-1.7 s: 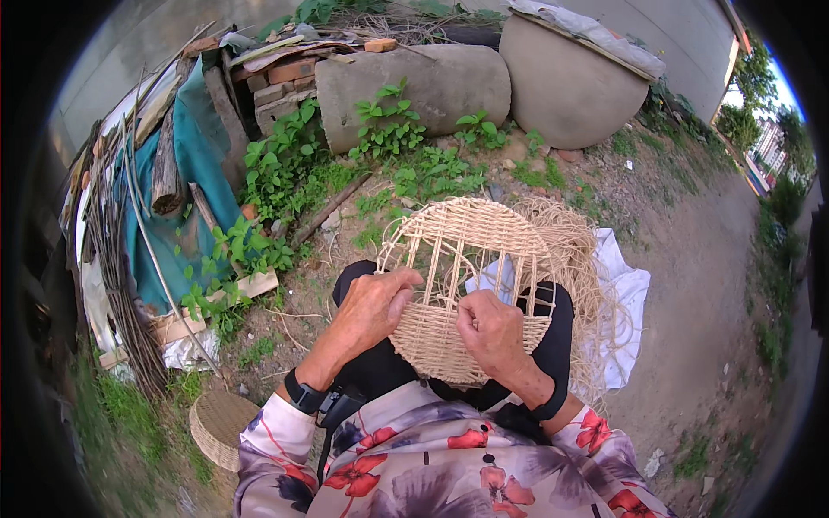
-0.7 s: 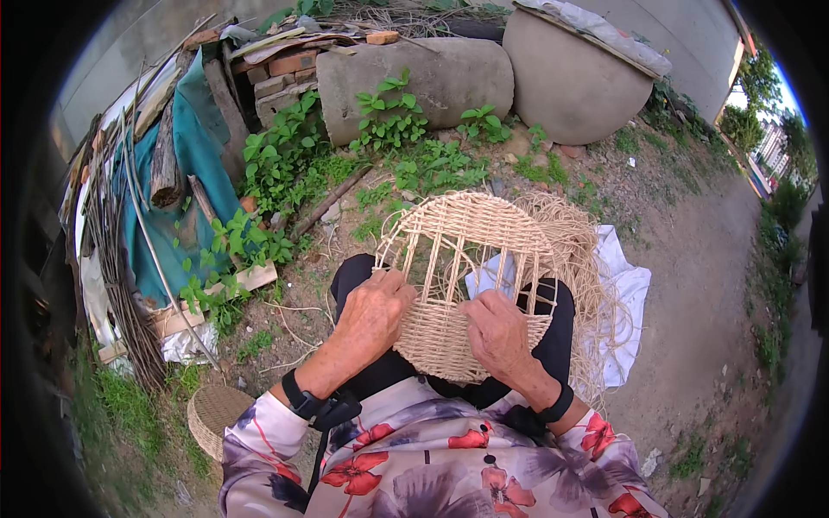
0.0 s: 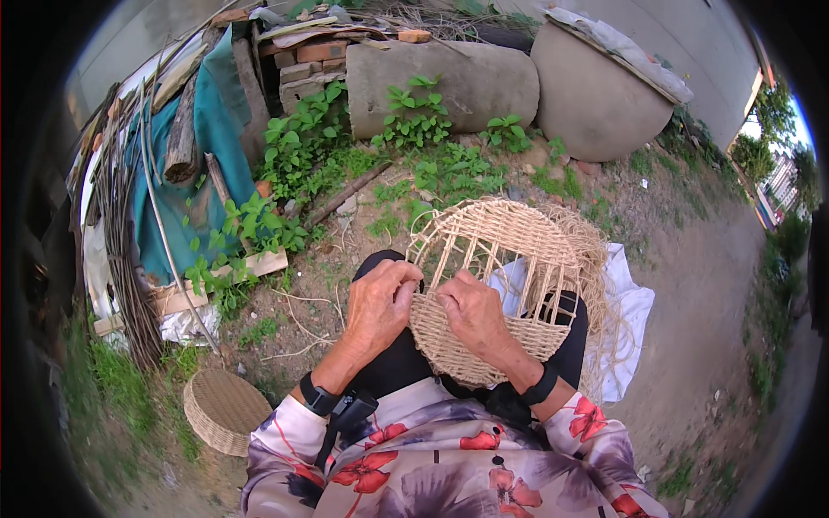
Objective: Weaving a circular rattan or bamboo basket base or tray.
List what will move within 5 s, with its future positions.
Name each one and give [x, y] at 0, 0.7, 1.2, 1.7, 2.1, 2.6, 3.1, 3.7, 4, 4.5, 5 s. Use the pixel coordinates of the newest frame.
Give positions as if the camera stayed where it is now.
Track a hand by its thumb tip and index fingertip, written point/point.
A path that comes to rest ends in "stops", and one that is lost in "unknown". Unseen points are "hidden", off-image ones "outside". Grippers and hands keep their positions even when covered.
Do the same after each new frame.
left hand: [411, 285]/[416, 275] [424, 284]/[425, 284] [432, 271]/[425, 274] [432, 275]/[428, 277] [422, 283]/[421, 286] [417, 288]/[422, 290] [414, 290]/[418, 291] [382, 269]/[386, 266] [399, 281]/[405, 283] [396, 283]/[405, 282] [395, 287]/[403, 276]
right hand: [444, 298]/[445, 297] [443, 293]/[444, 295] [441, 291]/[439, 287] [441, 291]/[440, 291] [441, 289]/[443, 289] [460, 303]/[451, 293] [445, 310]/[440, 302] [571, 322]/[573, 315] [571, 317]/[569, 313] [572, 327]/[564, 324] outside

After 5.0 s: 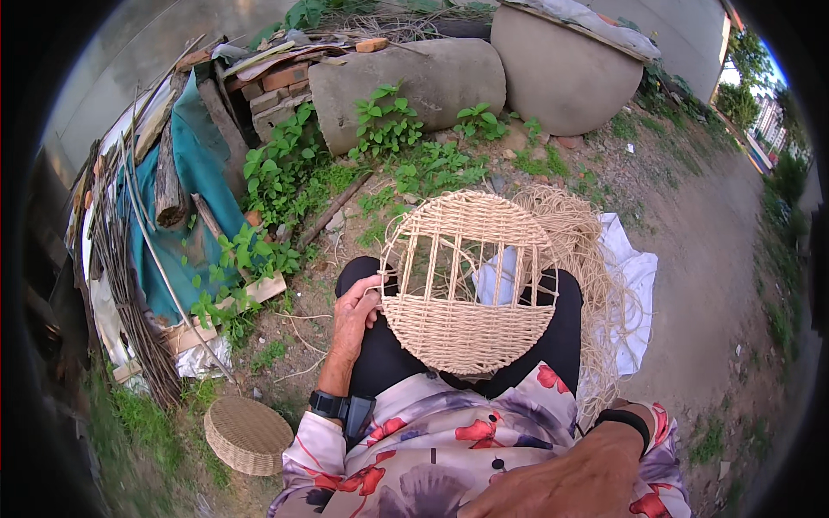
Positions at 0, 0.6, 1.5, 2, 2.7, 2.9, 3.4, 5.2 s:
left hand: [375, 292]/[383, 281] [364, 289]/[371, 281] [372, 286]/[378, 283] [369, 287]/[375, 284] [376, 292]/[374, 272] [375, 293]/[376, 267] [378, 297]/[380, 268] [374, 310]/[378, 276]
right hand: outside outside [556, 278]/[552, 272] [554, 278]/[550, 273] [558, 281]/[553, 276] stops

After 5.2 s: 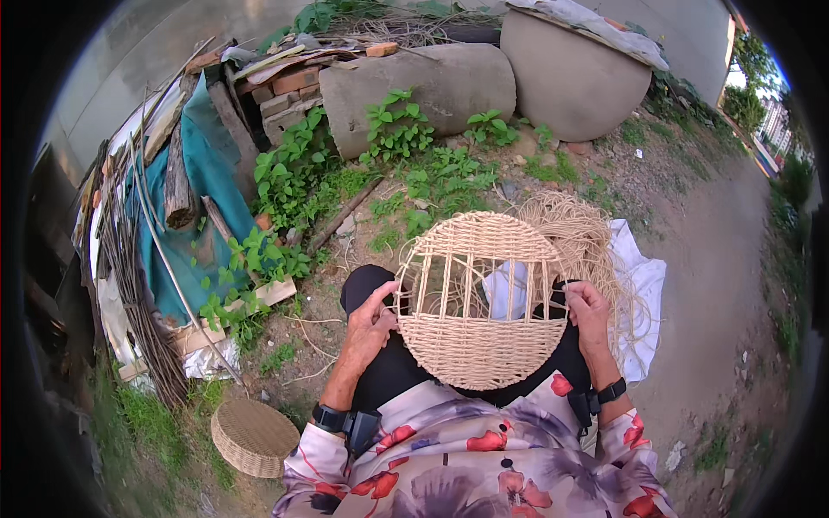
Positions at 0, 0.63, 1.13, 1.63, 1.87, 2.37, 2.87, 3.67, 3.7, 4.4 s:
round partly woven basket base: [482, 299] [439, 307] [454, 320] [469, 307] [482, 300] stops
long tan weaving cord: hidden [600, 385] [582, 336] [607, 336] [585, 316] [504, 308] [614, 307] [731, 354] [724, 357] [601, 334]
left hand: [392, 317]/[396, 284] [364, 301]/[361, 284] [370, 310]/[368, 294] [384, 304]/[381, 290] [410, 312]/[411, 287] [446, 297]/[455, 317] [334, 246]/[343, 255] [502, 282]/[497, 251] [549, 301]/[544, 258] [398, 263]/[392, 283]
right hand: [570, 294]/[567, 292] [600, 379]/[598, 383] [580, 343]/[585, 336] [615, 330]/[606, 334] [595, 335]/[590, 327] [562, 370]/[560, 363] [732, 307]/[720, 301] [719, 308]/[678, 314] [707, 316]/[660, 325] [745, 365]/[740, 364]

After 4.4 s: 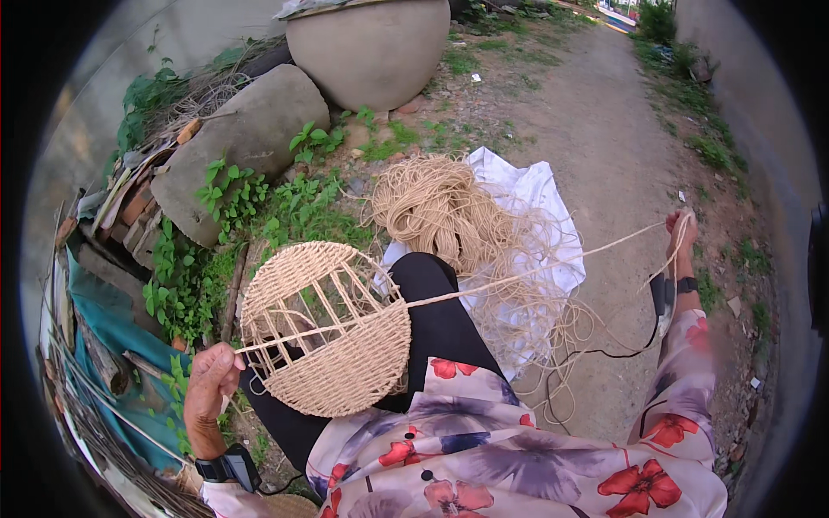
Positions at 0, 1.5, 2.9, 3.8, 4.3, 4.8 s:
long tan weaving cord: [464, 293] [414, 292] [401, 282] [413, 286] [403, 291] [403, 293]
left hand: [226, 352]/[237, 367] [382, 306]/[390, 288] [391, 298]/[396, 276] [393, 284]/[395, 279] [388, 287]/[394, 280] [384, 293]/[393, 280]
right hand: [678, 210]/[672, 212] [436, 294]/[438, 292] [410, 295]/[411, 289] [433, 282]/[430, 281] [414, 296]/[411, 297] [412, 295]/[409, 297]

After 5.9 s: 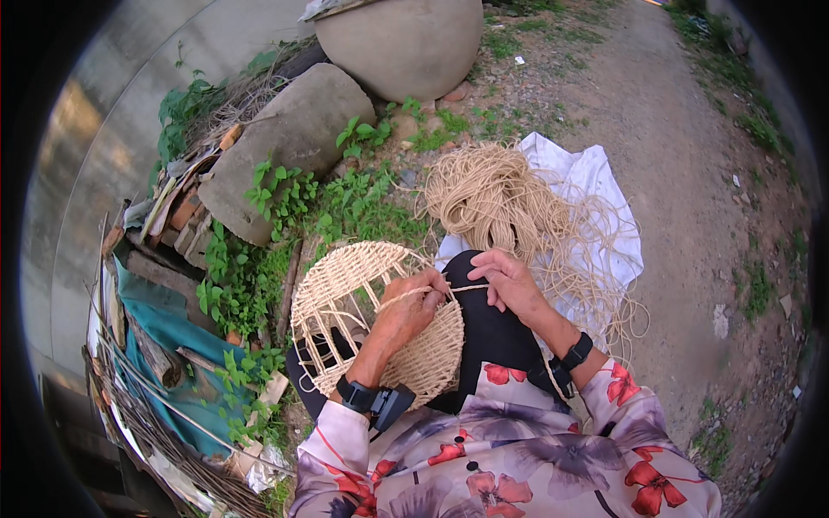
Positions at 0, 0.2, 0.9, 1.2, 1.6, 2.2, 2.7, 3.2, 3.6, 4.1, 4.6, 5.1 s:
long tan weaving cord: [462, 289] [451, 299] [450, 289] [464, 292] [464, 267] [475, 281] [470, 264] [452, 276] [459, 281] [458, 266] [457, 286] [458, 278]
left hand: [438, 293]/[439, 289] [433, 292]/[435, 283] [440, 299]/[442, 292] [440, 298]/[445, 292] [445, 295]/[447, 283] [436, 300]/[438, 295] [439, 287]/[440, 283] [430, 300]/[429, 289] [440, 298]/[442, 293] [443, 296]/[440, 293] [439, 294]/[429, 280] [478, 322]/[479, 314]
right hand: [484, 274]/[472, 264] [472, 298]/[470, 294] [457, 296]/[460, 291] [474, 308]/[480, 305] [461, 303]/[458, 294] [455, 306]/[446, 296] [481, 316]/[491, 324] [466, 280]/[467, 282] [468, 293]/[471, 292] [464, 301]/[462, 296] [479, 297]/[486, 297] [473, 283]/[477, 272]

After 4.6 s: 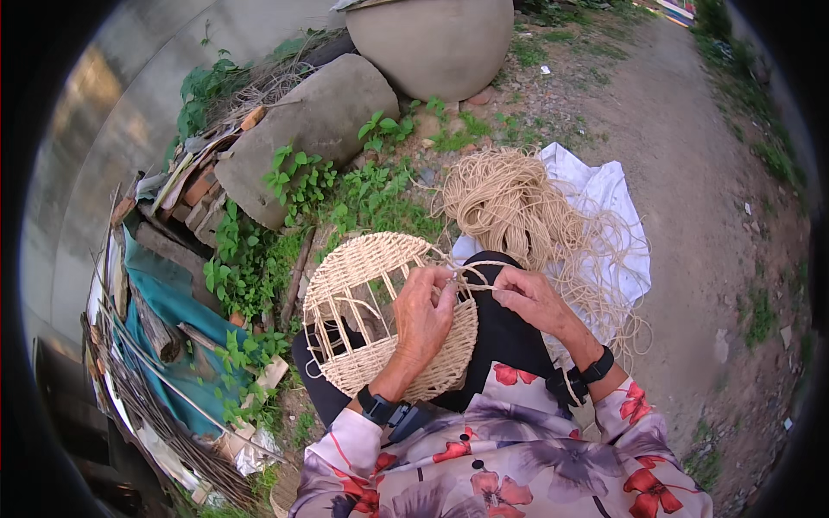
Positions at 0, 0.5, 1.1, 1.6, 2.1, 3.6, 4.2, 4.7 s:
round partly woven basket base: [390, 316] [390, 315] [383, 319] [382, 321] [391, 317] [393, 317] [372, 327] [390, 320]
long tan weaving cord: [477, 284] [478, 277] [507, 283] [455, 294] [480, 293] [427, 312] [353, 345] [393, 324]
left hand: [459, 290]/[450, 275] [494, 321]/[495, 313] [482, 320]/[483, 315] [433, 295]/[440, 287] [438, 299]/[452, 271] [412, 315]/[420, 278] [335, 353]/[326, 327] [372, 329]/[383, 293]
right hand: [498, 297]/[503, 298] [492, 283]/[497, 273] [647, 276]/[652, 256] [476, 303]/[470, 291] [502, 298]/[505, 299] [434, 312]/[432, 311] [378, 346]/[372, 341] [409, 325]/[409, 326]

